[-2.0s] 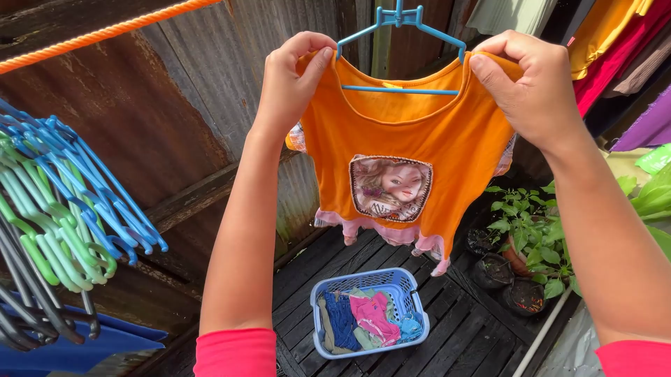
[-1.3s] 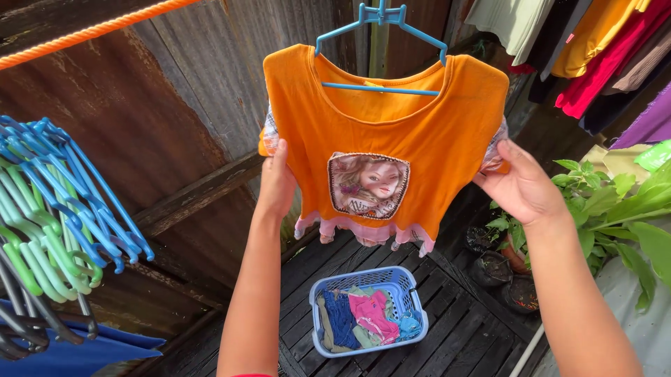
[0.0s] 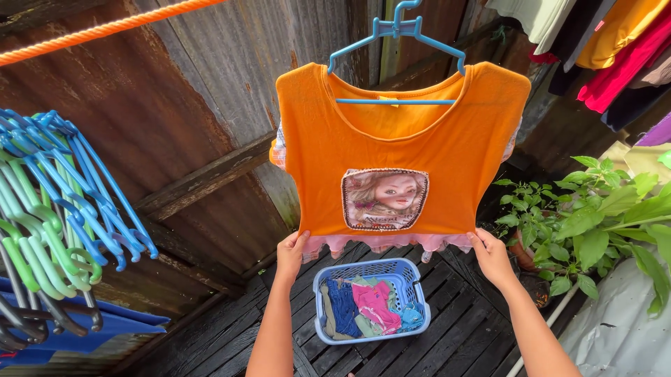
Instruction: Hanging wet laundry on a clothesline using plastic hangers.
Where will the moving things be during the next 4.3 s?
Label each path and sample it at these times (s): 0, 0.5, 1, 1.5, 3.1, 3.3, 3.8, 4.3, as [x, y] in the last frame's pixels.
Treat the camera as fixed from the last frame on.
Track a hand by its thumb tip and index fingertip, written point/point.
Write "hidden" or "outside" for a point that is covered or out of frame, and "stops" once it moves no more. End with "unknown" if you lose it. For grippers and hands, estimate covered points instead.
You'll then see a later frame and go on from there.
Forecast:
orange child's dress with doll print: [390, 162] [383, 150] [388, 146] [441, 137] outside outside outside outside
blue plastic hanger: [396, 54] [396, 54] [398, 29] [524, 0] outside outside outside outside
left hand: [310, 229]/[314, 231] [313, 204]/[306, 183] [318, 179]/[321, 176] [334, 193]/[340, 202] unknown
right hand: [467, 231]/[460, 228] [527, 171]/[524, 126] [453, 53]/[449, 62] outside/[573, 18] outside outside outside outside

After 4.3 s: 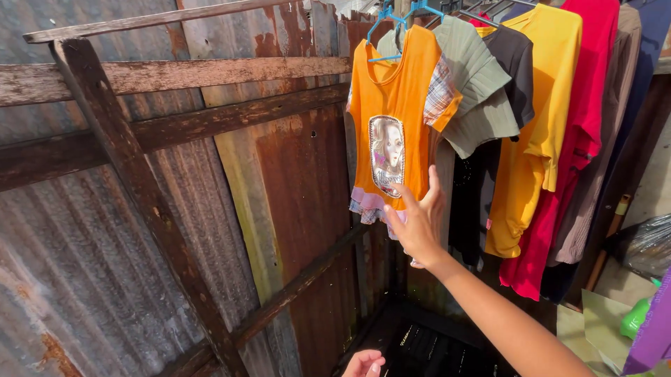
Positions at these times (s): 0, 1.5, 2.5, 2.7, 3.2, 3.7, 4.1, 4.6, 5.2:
orange child's dress with doll print: [396, 141] [401, 160] [412, 193] [412, 193] [412, 193] hidden hidden hidden hidden
left hand: [378, 364]/[380, 354] [354, 211]/[352, 213] unknown
right hand: [388, 207]/[393, 188] [445, 268]/[427, 267] unknown

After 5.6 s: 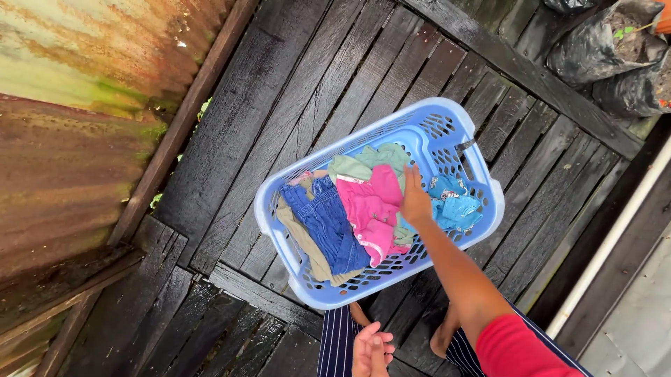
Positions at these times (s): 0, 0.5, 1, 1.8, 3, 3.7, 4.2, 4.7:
pale green bunny T-shirt: [403, 232] [414, 216] [501, 283] hidden hidden hidden hidden hidden
left hand: [376, 333]/[379, 325] [388, 350]/[390, 339] outside unknown
right hand: [410, 203]/[405, 165] [424, 223]/[433, 225] outside unknown

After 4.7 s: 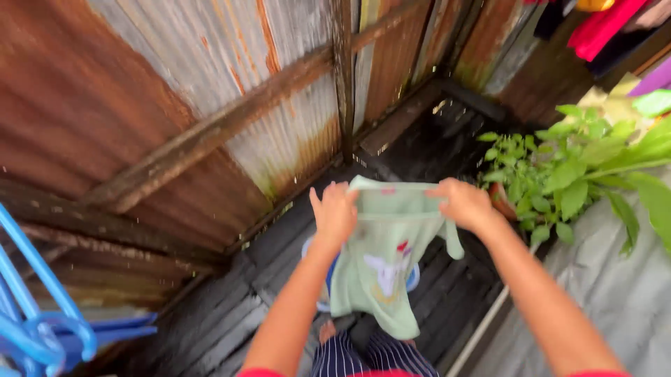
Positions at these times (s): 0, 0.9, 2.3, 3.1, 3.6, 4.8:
pale green bunny T-shirt: [386, 251] [384, 252] [379, 197] [387, 247] [375, 192] [350, 231]
left hand: [349, 207]/[354, 199] [336, 209]/[342, 196] [340, 241]/[346, 241] [336, 223]/[337, 234] [338, 237]/[339, 239] [272, 209]/[288, 211]
right hand: [442, 205]/[435, 192] [434, 198]/[426, 192] [438, 228]/[429, 226] [445, 220]/[432, 225] [427, 221]/[427, 223] [435, 180]/[439, 184]

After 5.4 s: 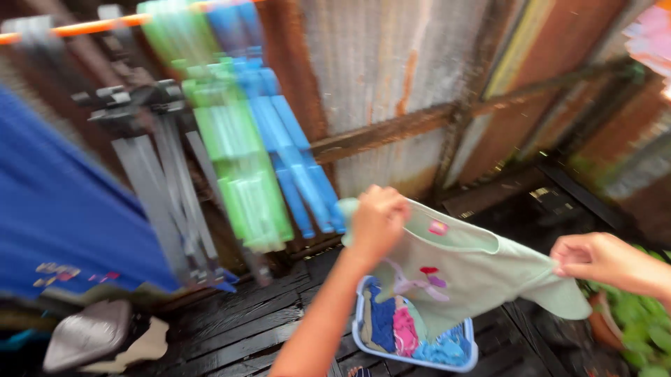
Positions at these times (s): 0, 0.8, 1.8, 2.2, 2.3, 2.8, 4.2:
pale green bunny T-shirt: [446, 272] [394, 302] [385, 307] [402, 288] [413, 290] [500, 279] [566, 289]
blue plastic hanger with heart: hidden [310, 147] [340, 88] [625, 178] [637, 163] outside [601, 254]
left hand: [397, 214]/[403, 219] [404, 242]/[418, 252] [401, 248]/[416, 258] [437, 234]/[431, 243] [447, 230]/[444, 240] [547, 207]/[547, 224] [567, 238]/[558, 225]
right hand: [556, 273]/[558, 272] [301, 104]/[297, 100] [356, 105]/[363, 131] outside/[644, 231] [663, 268]/[650, 225] outside [636, 258]/[642, 273]

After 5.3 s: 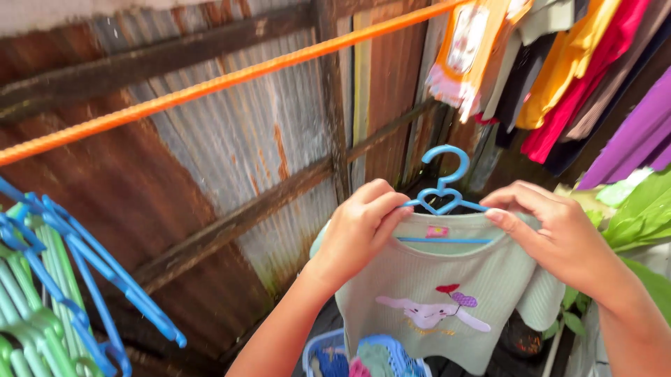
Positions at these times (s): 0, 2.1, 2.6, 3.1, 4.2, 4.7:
pale green bunny T-shirt: [435, 293] [430, 192] [432, 196] [424, 201] [405, 203] [403, 192]
blue plastic hanger with heart: [441, 215] [425, 104] [425, 104] [432, 103] [421, 106] [421, 106]
left hand: [407, 207]/[404, 208] [402, 98]/[396, 94] [400, 100]/[395, 100] [387, 103]/[381, 83] [328, 130]/[322, 142] [242, 168]/[247, 168]

